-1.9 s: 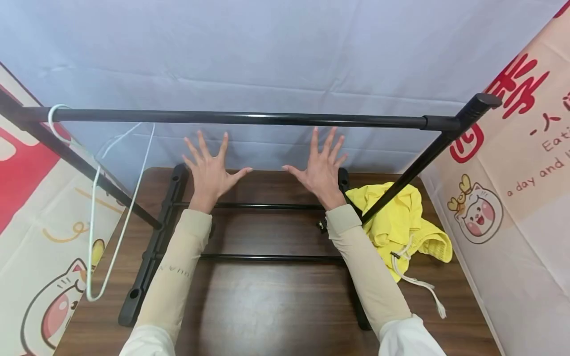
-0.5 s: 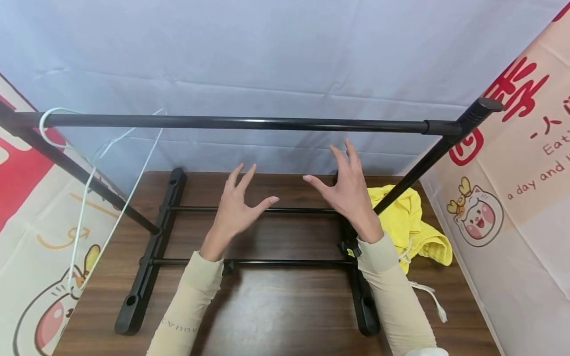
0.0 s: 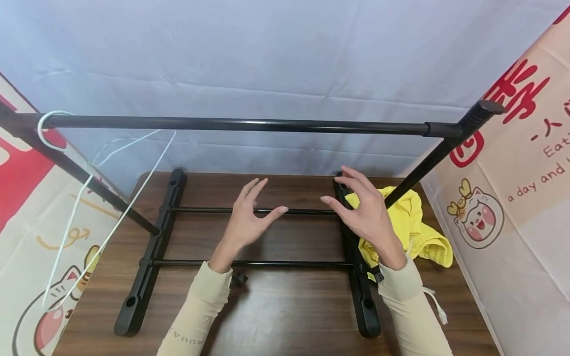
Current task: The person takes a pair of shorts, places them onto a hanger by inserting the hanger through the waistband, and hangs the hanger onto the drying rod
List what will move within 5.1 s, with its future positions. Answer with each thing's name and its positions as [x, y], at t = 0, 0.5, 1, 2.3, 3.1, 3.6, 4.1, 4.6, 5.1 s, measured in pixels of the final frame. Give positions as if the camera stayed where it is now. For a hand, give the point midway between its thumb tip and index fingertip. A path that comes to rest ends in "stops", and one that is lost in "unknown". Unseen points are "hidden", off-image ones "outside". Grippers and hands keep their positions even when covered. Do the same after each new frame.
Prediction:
yellow drawstring shorts: [403, 227] [403, 227] [403, 227] [403, 227] [403, 227] [390, 221] [393, 221] [397, 223] [401, 228]
left hand: [283, 194] [295, 206] [313, 220] [384, 250] [406, 241] [404, 230] [392, 224] [391, 221] unknown
right hand: [337, 191] [360, 213] [394, 218] [448, 194] [429, 193] [417, 201] [411, 212] [409, 216] [406, 229]

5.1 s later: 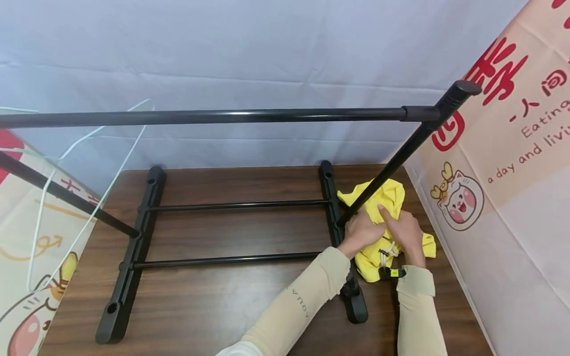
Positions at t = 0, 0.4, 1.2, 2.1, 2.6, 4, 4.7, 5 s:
yellow drawstring shorts: [381, 218] [380, 219] [405, 206] [435, 213] [405, 212] [263, 199] stops
right hand: [391, 217] [391, 215] [417, 204] [432, 214] [404, 217] [299, 212] [280, 220] [285, 218]

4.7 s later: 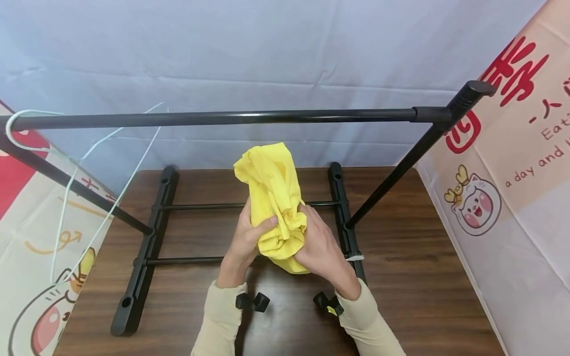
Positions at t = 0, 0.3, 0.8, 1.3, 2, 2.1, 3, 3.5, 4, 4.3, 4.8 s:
yellow drawstring shorts: [276, 203] [277, 203] [283, 200] [281, 205] [281, 208] [277, 203] [297, 206] [306, 207] [297, 217] [297, 220] [282, 217]
left hand: [281, 200] [277, 201] [265, 203] [278, 198] [267, 201] [258, 196] [275, 215] [258, 208] [298, 212] [296, 220] [279, 214]
right hand: [290, 222] [296, 221] [311, 205] [306, 207] [316, 201] [322, 202] [319, 204] [319, 205] [304, 217] [315, 212] [344, 189]

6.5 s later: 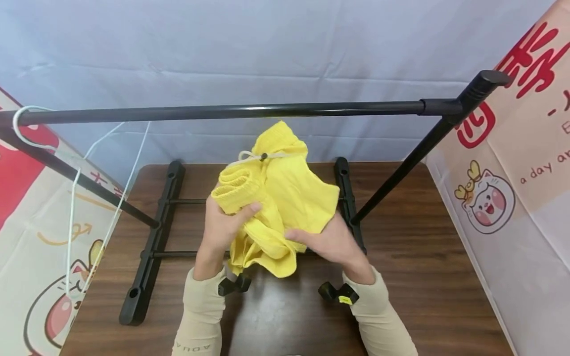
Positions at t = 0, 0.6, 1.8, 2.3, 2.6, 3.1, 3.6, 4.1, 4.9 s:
yellow drawstring shorts: [274, 201] [265, 199] [275, 208] [293, 199] [320, 185] [334, 200] [320, 199] [284, 223] [279, 215]
left hand: [263, 192] [229, 186] [279, 198] [277, 205] [269, 216] [226, 209] [247, 201] [266, 190] [274, 184]
right hand: [294, 208] [324, 199] [282, 201] [310, 183] [348, 166] [390, 154] [356, 164] [298, 211] [317, 193]

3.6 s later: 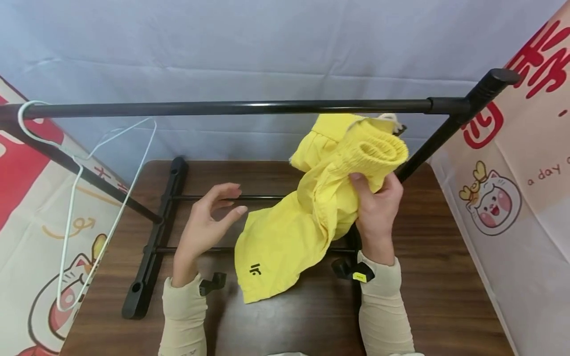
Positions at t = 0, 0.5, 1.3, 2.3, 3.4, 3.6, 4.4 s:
yellow drawstring shorts: [322, 198] [286, 221] [281, 213] [284, 219] [288, 228] [288, 228] [290, 218]
left hand: [249, 198] [269, 187] [277, 181] [287, 199] [279, 196] [260, 186] [302, 271]
right hand: [360, 163] [300, 209] [320, 192] [310, 191] [325, 195] [325, 193] [338, 183]

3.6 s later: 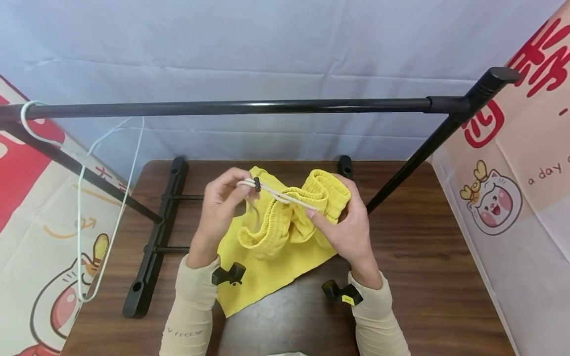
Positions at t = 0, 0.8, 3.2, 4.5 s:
yellow drawstring shorts: [287, 227] [289, 217] [268, 185] [268, 194]
left hand: [259, 185] [301, 271] [177, 152] [180, 162]
right hand: [325, 193] [337, 182] [362, 158] [351, 168]

